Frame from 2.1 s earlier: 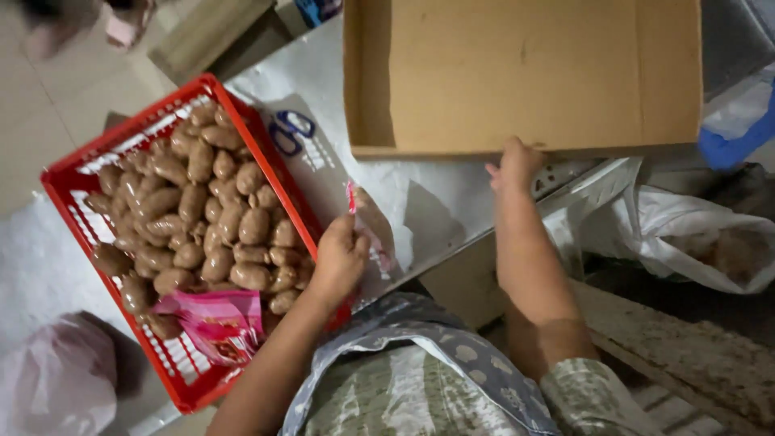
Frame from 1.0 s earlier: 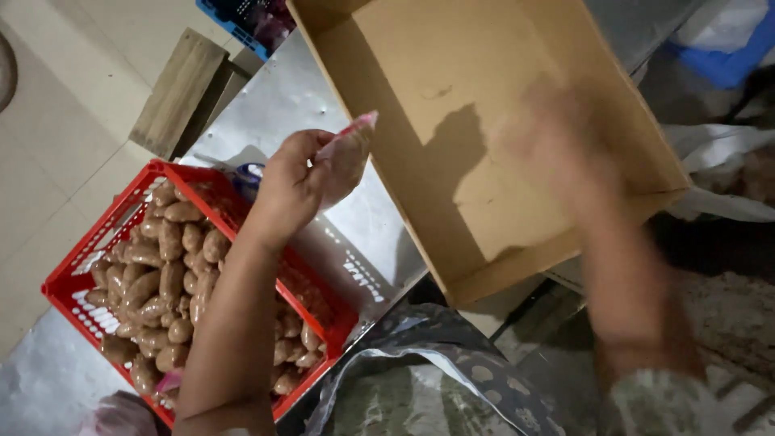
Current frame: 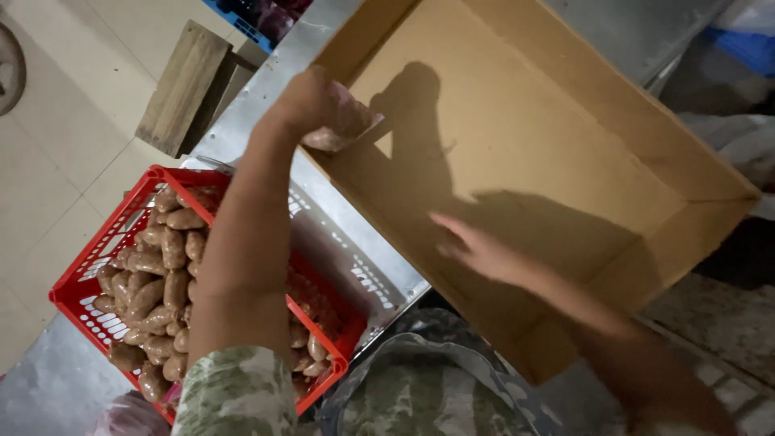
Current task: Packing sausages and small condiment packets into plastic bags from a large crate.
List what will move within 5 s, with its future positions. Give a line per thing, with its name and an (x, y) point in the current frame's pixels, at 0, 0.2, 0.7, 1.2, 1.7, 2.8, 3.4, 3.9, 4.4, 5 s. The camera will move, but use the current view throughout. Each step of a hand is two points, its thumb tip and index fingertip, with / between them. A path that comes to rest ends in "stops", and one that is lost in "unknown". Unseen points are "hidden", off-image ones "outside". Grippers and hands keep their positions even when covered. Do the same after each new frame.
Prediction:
filled pink sausage packet: (343, 121) (343, 125) (335, 107) (333, 103) (318, 107) stops
white plastic carrier bag: (127, 419) (127, 419) (127, 419) (127, 419) (127, 419) outside outside outside stops
stack of pink plastic pouches: (183, 408) (183, 408) (183, 408) (183, 408) (183, 408) (183, 408) (183, 408) outside outside outside
left hand: (330, 94)/(332, 101) (337, 113)/(349, 104) (323, 105)/(308, 83) (219, 241)/(212, 232) (181, 368)/(175, 355) outside outside outside/(211, 422) (265, 416)/(205, 417) (264, 401)/(218, 391)
right hand: (439, 247)/(432, 215) (370, 184)/(373, 155) (322, 152)/(318, 138) (344, 134)/(340, 116) (353, 102)/(350, 72) (239, 253)/(230, 247) (240, 295)/(228, 285) (226, 389)/(204, 377) (219, 414)/(218, 395) (223, 410)/(220, 390)

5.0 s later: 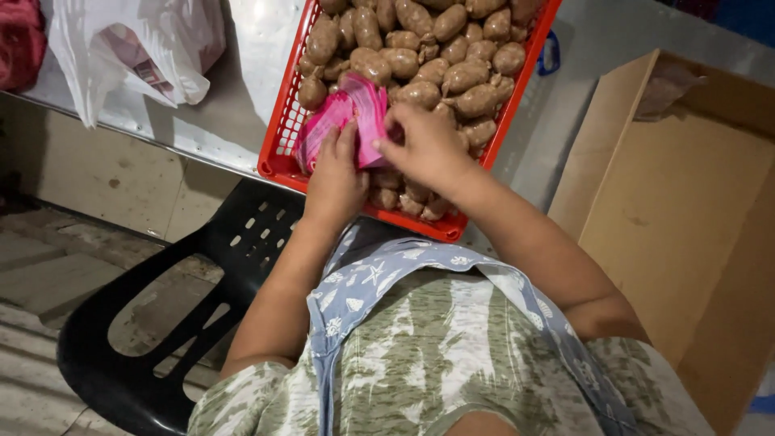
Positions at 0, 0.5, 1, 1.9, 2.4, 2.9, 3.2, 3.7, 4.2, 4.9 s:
stack of pink plastic pouches: (348, 125) (279, 121) (346, 101) (536, 215) (522, 226) (492, 191) (517, 185) stops
single pink plastic pouch: hidden hidden hidden (577, 172) (551, 170) (549, 121) (549, 105) (566, 159) (565, 168) (548, 180)
left hand: (360, 171)/(352, 120) (285, 167)/(273, 127) (344, 147)/(321, 108) (543, 182)/(546, 155) (536, 132)/(559, 113) (527, 94)/(527, 68) (531, 97)/(532, 78) (563, 211)/(572, 195) (552, 191)/(548, 167) (535, 178)/(529, 174)
right hand: (374, 145)/(383, 129) (391, 142)/(390, 116) (421, 124)/(408, 89) (577, 207)/(578, 201) (571, 202)/(572, 199) (532, 143)/(529, 143) (571, 153)/(583, 133) (577, 169)/(574, 167) (546, 169)/(553, 169) (547, 165)/(546, 175)

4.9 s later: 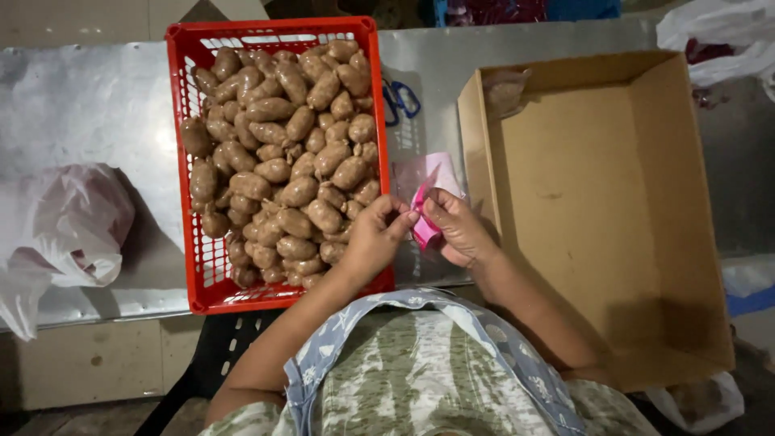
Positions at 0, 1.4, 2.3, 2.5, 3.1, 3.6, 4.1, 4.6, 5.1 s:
single pink plastic pouch: (426, 208) (416, 184) (414, 195) (405, 190) (402, 192) (422, 157) (437, 178) (457, 192) (438, 166)
handful of small brown sausages: hidden hidden hidden hidden hidden hidden hidden (333, 100) (280, 107)
left hand: (415, 211)/(410, 210) (400, 192)/(395, 172) (409, 228)/(396, 179) (390, 208)/(378, 172) (401, 204)/(379, 161) (251, 124)/(245, 102) (328, 89)/(323, 81) (342, 106)/(339, 102) (274, 102)/(294, 106)
right hand: (417, 198)/(423, 206) (416, 205)/(417, 194) (438, 173)/(435, 160) (422, 187)/(419, 177) (433, 176)/(430, 166) (456, 138)/(444, 121) (467, 159)/(456, 150) (486, 179)/(477, 167) (472, 148)/(460, 132)

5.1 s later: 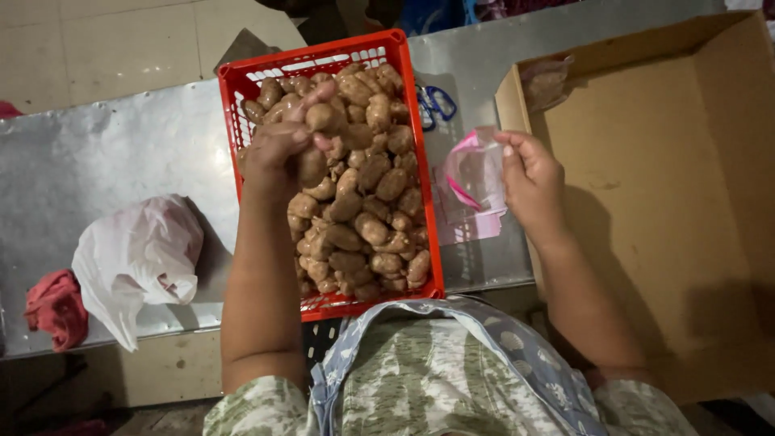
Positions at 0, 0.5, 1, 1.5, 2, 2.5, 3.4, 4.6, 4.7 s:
single pink plastic pouch: (475, 172) (426, 155) (412, 135) (413, 150) (412, 166) (413, 169) (404, 186) (412, 201) (410, 199)
handful of small brown sausages: (317, 136) (350, 163) (389, 165) (410, 181) (411, 185) (398, 199) (390, 187) (391, 200) (395, 200)
left hand: (311, 132)/(329, 133) (345, 162)/(361, 144) (416, 170)/(405, 167) (407, 197)/(412, 174) (406, 200)/(409, 179) (405, 232)/(399, 186) (383, 195)/(369, 171) (395, 219)/(381, 181) (402, 219)/(394, 179)
right hand: (509, 151)/(496, 136) (451, 135)/(434, 122) (421, 141)/(408, 132) (429, 146)/(414, 140) (417, 167)/(407, 154) (409, 183)/(398, 170) (437, 168)/(426, 150) (412, 228)/(390, 188) (407, 238)/(392, 185)

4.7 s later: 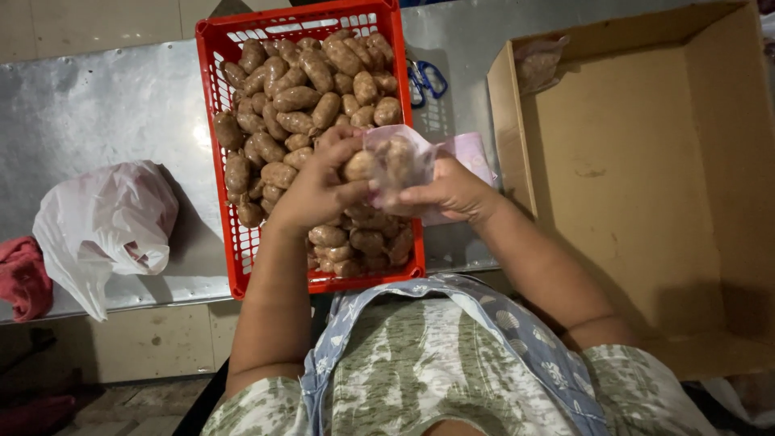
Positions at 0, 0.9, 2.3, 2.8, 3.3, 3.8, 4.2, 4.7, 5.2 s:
single pink plastic pouch: (400, 167) (403, 169) (404, 148) (411, 143) (418, 137) (415, 136) (414, 134) (419, 138) (415, 144)
handful of small brown sausages: (384, 167) (393, 164) (396, 152) (408, 143) (415, 136) (415, 134) (415, 135) (421, 133) (418, 141)
left hand: (389, 187)/(383, 145) (371, 172)/(368, 139) (356, 162)/(351, 132) (401, 182)/(394, 164) (398, 155)/(395, 154) (397, 153)/(390, 162) (394, 153)/(388, 166) (417, 130)/(366, 87) (389, 111)/(382, 123)
right hand: (394, 208)/(382, 152) (396, 198)/(390, 167) (413, 146)/(390, 127) (431, 129)/(392, 121) (442, 123)/(393, 114) (443, 120)/(393, 110) (424, 131)/(398, 113) (402, 172)/(401, 132) (396, 171)/(392, 144)

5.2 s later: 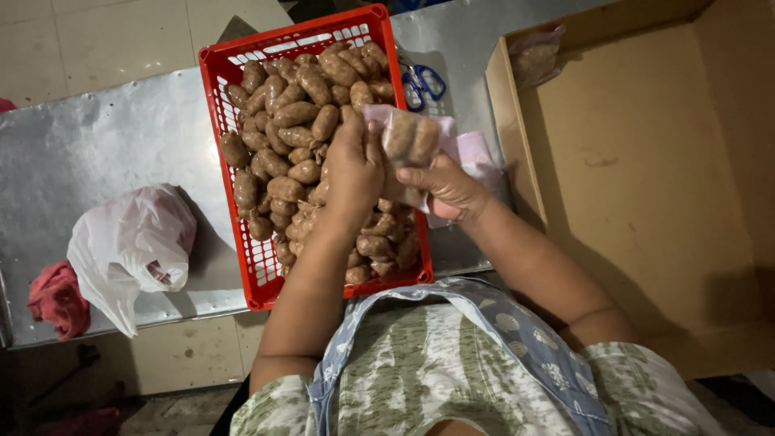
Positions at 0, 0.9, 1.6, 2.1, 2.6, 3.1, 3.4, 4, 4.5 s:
single pink plastic pouch: (407, 151) (367, 159) (398, 157) (394, 164) (394, 184) (388, 170) (391, 172) (293, 141) (529, 61)
handful of small brown sausages: (409, 148) (373, 159) (403, 163) (400, 169) (393, 185) (389, 175) (393, 174) hidden hidden
left hand: (379, 121)/(374, 133) (335, 129)/(346, 135) (382, 199)/(365, 186) (348, 172)/(344, 163) (370, 139)/(366, 142) (378, 157)/(361, 156) (369, 159)/(369, 172) (288, 133)/(309, 142) (540, 55)/(521, 56)
right hand: (389, 180)/(385, 153) (393, 146)/(374, 155) (421, 118)/(399, 122) (414, 127)/(394, 129) (393, 155)/(380, 154) (377, 154)/(393, 166) (373, 153)/(387, 161) (534, 135)/(551, 118) (491, 189)/(493, 180)

